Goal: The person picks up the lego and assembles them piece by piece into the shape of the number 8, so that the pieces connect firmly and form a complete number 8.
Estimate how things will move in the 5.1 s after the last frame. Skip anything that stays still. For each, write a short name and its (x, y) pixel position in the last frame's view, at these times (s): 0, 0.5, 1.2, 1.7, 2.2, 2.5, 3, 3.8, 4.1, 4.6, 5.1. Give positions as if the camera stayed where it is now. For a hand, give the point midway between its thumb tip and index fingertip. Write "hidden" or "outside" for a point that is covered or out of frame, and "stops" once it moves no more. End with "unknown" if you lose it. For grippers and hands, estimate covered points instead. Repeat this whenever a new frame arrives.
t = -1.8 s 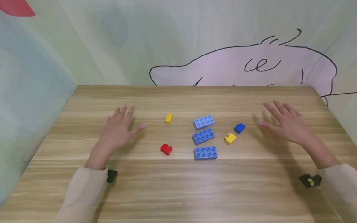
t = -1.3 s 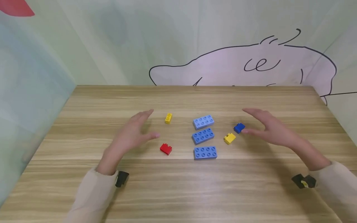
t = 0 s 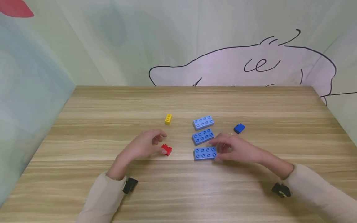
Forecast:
small red brick: (167, 149) (167, 149) (167, 149) (167, 149) (167, 147) (168, 147) (169, 147) (170, 146) (171, 146) (171, 138) (176, 139)
left hand: (160, 144) (158, 146) (158, 146) (158, 147) (158, 145) (160, 145) (162, 144) (163, 145) (163, 145) (164, 139) (170, 140)

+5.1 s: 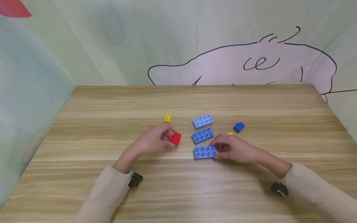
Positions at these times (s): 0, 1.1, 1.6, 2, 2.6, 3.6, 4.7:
small red brick: (176, 139) (191, 151) (194, 150) (196, 150) stops
left hand: (169, 140) (185, 152) (189, 151) (190, 151) (191, 152) (194, 151) (194, 152)

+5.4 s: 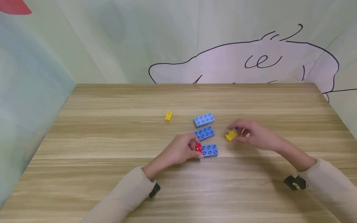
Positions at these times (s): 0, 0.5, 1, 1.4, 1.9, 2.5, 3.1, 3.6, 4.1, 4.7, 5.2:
small yellow brick: (230, 136) (230, 135) (230, 135) (231, 134) (221, 143) (217, 146) stops
right hand: (222, 135) (220, 135) (221, 136) (222, 135) (213, 142) (209, 147) stops

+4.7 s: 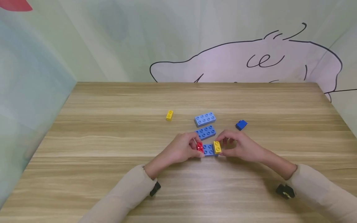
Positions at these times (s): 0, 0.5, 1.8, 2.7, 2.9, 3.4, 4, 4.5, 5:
long blue eight-stud brick: (206, 133) (206, 133) (206, 133) (206, 133) (206, 133) (207, 133) (213, 133) (216, 136) (212, 144)
right hand: (210, 147) (209, 148) (210, 133) (204, 131) (204, 131) (205, 133) (212, 133) (216, 136) (212, 143)

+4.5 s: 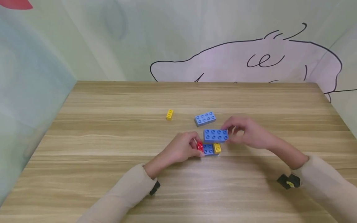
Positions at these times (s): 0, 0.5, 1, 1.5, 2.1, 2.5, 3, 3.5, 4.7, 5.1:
long blue eight-stud brick: (216, 136) (212, 143) stops
right hand: (216, 135) (212, 142) stops

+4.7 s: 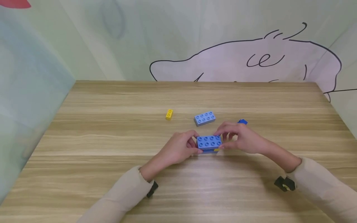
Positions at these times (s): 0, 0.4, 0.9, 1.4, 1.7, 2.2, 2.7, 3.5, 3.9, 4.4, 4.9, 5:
small dark blue brick: (243, 122) (243, 122) (243, 122) (243, 122) (243, 122) (243, 122) (243, 122) (243, 122) (242, 124) (241, 123) (223, 134) (220, 137)
right hand: (209, 142) (209, 142) (209, 142) (209, 142) (209, 142) (209, 142) (210, 142) (232, 119) (233, 123) (232, 124) (217, 134) (214, 137)

